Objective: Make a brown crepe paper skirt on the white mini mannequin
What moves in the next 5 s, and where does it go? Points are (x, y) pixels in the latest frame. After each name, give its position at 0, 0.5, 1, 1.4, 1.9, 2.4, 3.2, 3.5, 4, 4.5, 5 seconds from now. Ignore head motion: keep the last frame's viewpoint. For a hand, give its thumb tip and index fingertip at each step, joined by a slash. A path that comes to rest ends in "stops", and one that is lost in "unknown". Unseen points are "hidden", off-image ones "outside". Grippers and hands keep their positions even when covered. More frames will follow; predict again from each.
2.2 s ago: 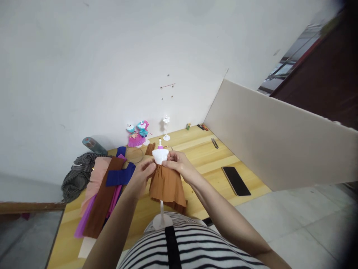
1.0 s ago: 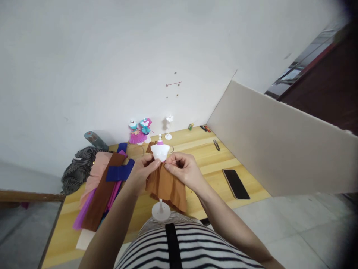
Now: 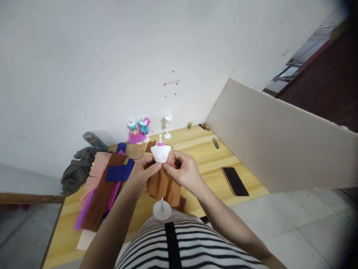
left hand: (163, 165)/(166, 161) (159, 165)/(161, 161) (157, 164)/(159, 160) (158, 166)/(159, 161) (158, 166)/(159, 161) (159, 166)/(160, 162) (156, 163)/(160, 157) (156, 163)/(160, 156) (157, 164)/(161, 157) stops
right hand: (164, 165)/(172, 168) (159, 160)/(168, 163) (160, 163)/(166, 166) (158, 166)/(161, 169) (159, 164)/(165, 167) (160, 163)/(170, 166) (160, 167)/(165, 169) (160, 168)/(165, 171) (161, 167)/(168, 168) (161, 173)/(170, 174) (162, 174)/(168, 172)

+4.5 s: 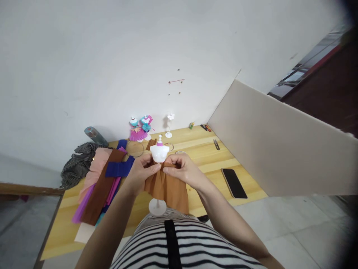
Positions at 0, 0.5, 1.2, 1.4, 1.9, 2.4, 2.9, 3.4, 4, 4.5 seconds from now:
white mini mannequin with brown crepe paper skirt: (159, 172) (159, 171) (160, 172) (161, 172) (163, 175) (163, 173) (171, 166) (172, 162) (171, 162) (164, 169)
left hand: (163, 165)/(164, 156) (162, 164)/(164, 157) (163, 165)/(166, 156) (163, 166)/(165, 156) (166, 169)/(169, 160) (164, 166)/(166, 152) (147, 160)/(149, 158) (158, 175)/(151, 187) (153, 174)/(151, 183) (165, 163)/(166, 159)
right hand: (163, 169)/(172, 172) (164, 171)/(170, 170) (164, 167)/(169, 168) (164, 166)/(170, 167) (164, 169)/(171, 167) (166, 160)/(165, 160) (177, 151)/(174, 153) (178, 147)/(176, 148) (175, 144)/(174, 149) (163, 154)/(166, 159)

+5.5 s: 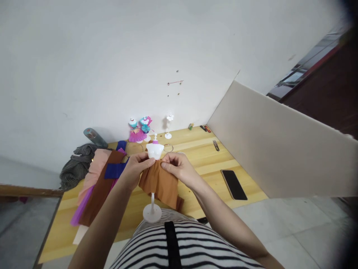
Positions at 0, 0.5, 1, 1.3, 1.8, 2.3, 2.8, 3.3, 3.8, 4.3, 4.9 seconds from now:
white mini mannequin with brown crepe paper skirt: (155, 171) (156, 172) (157, 172) (157, 172) (157, 173) (145, 157) (149, 158) (146, 160) (151, 170) (153, 171) (154, 172)
left hand: (156, 160)/(159, 157) (158, 162)/(161, 158) (159, 162)/(161, 158) (159, 163)/(161, 159) (159, 163)/(162, 161) (144, 148)/(145, 147) (146, 147)/(147, 148) (143, 151)/(146, 149) (150, 161)/(155, 156) (152, 161)/(156, 155) (153, 163)/(158, 157)
right hand: (161, 166)/(166, 168) (161, 165)/(166, 167) (160, 164)/(166, 166) (160, 165)/(168, 166) (162, 169)/(167, 167) (172, 166)/(173, 176) (159, 171)/(166, 177) (179, 171)/(172, 179) (159, 164)/(160, 161) (157, 164)/(159, 165) (156, 165)/(163, 165)

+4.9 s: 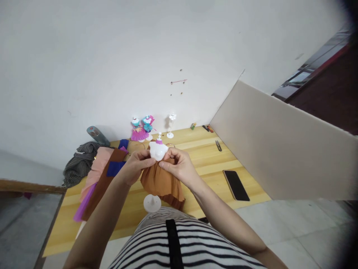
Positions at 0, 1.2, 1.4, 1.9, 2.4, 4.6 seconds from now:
white mini mannequin with brown crepe paper skirt: (157, 170) (158, 167) (158, 168) (159, 166) (159, 167) (176, 157)
right hand: (159, 163)/(166, 164) (160, 160)/(166, 160) (161, 161)/(165, 161) (162, 161)/(168, 165) (161, 164)/(164, 167) (181, 143)/(181, 143)

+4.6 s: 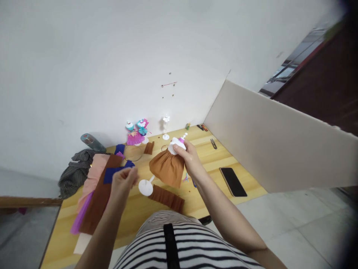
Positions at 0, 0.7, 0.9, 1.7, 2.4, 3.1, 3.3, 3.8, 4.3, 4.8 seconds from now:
white mini mannequin with brown crepe paper skirt: (169, 160) (167, 158) (168, 158) (154, 170) (152, 172) (154, 171) (153, 164) (148, 160) (146, 161) (146, 169)
right hand: (173, 145)/(173, 145) (171, 142)/(172, 143) (171, 142)/(172, 144) (156, 161)/(156, 154) (155, 167)/(157, 167) (157, 165)/(164, 164) (162, 157)/(164, 159) (158, 174)/(167, 176) (166, 171)/(165, 176) (152, 168)/(154, 164)

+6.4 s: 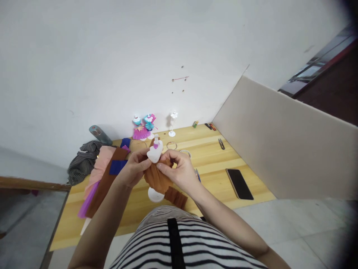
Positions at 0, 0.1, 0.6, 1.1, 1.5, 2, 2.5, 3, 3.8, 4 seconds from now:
white mini mannequin with brown crepe paper skirt: (156, 168) (155, 169) (154, 164) (154, 164) (156, 165) (158, 164) (158, 163) (155, 163) (158, 163) (152, 160)
left hand: (152, 161)/(159, 153) (153, 161)/(160, 153) (152, 156)/(157, 146) (155, 159)/(157, 149) (157, 161)/(158, 149) (159, 159)/(161, 149) (156, 158)/(160, 148) (152, 155)/(157, 149) (155, 156)/(160, 149) (148, 151)/(152, 145)
right hand: (159, 163)/(164, 166) (158, 162)/(165, 166) (156, 158)/(166, 161) (160, 160)/(167, 164) (160, 160)/(166, 165) (158, 158)/(169, 160) (163, 160)/(170, 164) (162, 177)/(155, 171) (169, 160)/(172, 165) (172, 162)/(176, 166)

